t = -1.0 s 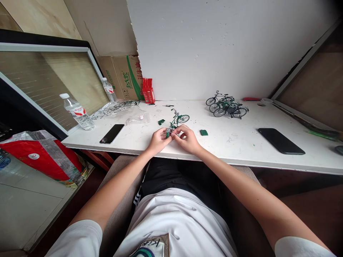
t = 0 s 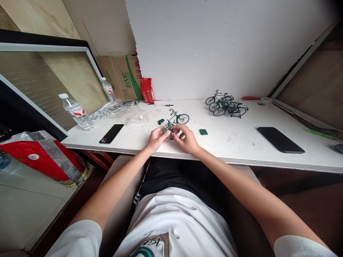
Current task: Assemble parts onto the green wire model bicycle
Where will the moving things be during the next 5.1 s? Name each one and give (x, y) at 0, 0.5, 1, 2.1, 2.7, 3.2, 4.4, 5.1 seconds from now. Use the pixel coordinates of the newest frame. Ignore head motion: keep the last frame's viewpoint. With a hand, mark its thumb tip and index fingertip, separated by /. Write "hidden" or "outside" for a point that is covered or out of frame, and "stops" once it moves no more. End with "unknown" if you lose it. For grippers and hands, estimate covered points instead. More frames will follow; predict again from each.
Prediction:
green wire model bicycle: (175, 123) (175, 123) (174, 123) (176, 121) (176, 121) (175, 120) (175, 121) (169, 118)
left hand: (171, 131)/(170, 130) (170, 130)/(171, 130) (170, 128)/(170, 130) (171, 133)/(172, 131) (173, 134)/(172, 130) (171, 132)/(171, 130) (170, 129)/(172, 128) (165, 126)/(166, 126)
right hand: (173, 134)/(170, 130) (171, 134)/(169, 129) (171, 135)/(169, 130) (171, 136)/(170, 136) (172, 134)/(172, 134) (172, 134)/(171, 134) (173, 136)/(171, 130) (187, 128)/(182, 124)

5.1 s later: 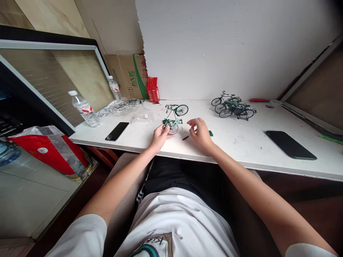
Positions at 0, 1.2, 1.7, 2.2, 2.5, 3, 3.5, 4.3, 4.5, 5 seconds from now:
green wire model bicycle: (175, 119) (166, 115) (163, 115) (163, 114) (163, 114) (164, 114) (165, 114) (168, 114) (170, 115) (174, 117)
small thin dark bicycle part: hidden hidden hidden hidden hidden hidden (186, 116) (186, 125) stops
left hand: (171, 126)/(172, 126) (164, 122)/(166, 123) (160, 121)/(163, 123) (160, 120)/(163, 123) (161, 121)/(163, 123) (162, 121)/(165, 123) (163, 121)/(165, 123) (165, 121)/(167, 124) (166, 122)/(168, 124) (170, 124)/(172, 124)
right hand: (192, 129)/(187, 125) (195, 117)/(193, 117) (191, 122)/(189, 121) (185, 116)/(183, 116) (183, 116)/(181, 116) (183, 118)/(182, 119) (184, 117)/(184, 117) (185, 128)/(183, 129) (184, 125)/(183, 126) (179, 123)/(180, 125)

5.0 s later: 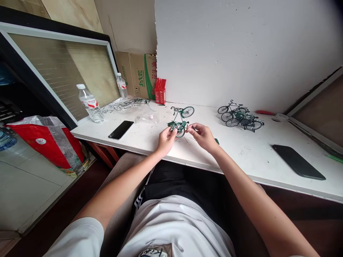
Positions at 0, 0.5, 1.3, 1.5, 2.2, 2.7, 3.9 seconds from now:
left hand: (177, 128)/(178, 127) (180, 130)/(181, 129) (180, 131)/(180, 129) (180, 131)/(181, 130) (180, 131)/(180, 130) (184, 136)/(181, 130) (185, 137)/(181, 131)
right hand: (187, 128)/(187, 130) (186, 131)/(185, 132) (186, 132)/(185, 133) (185, 133)/(185, 133) (185, 134)/(185, 134) (185, 134)/(186, 135) (186, 134)/(188, 141)

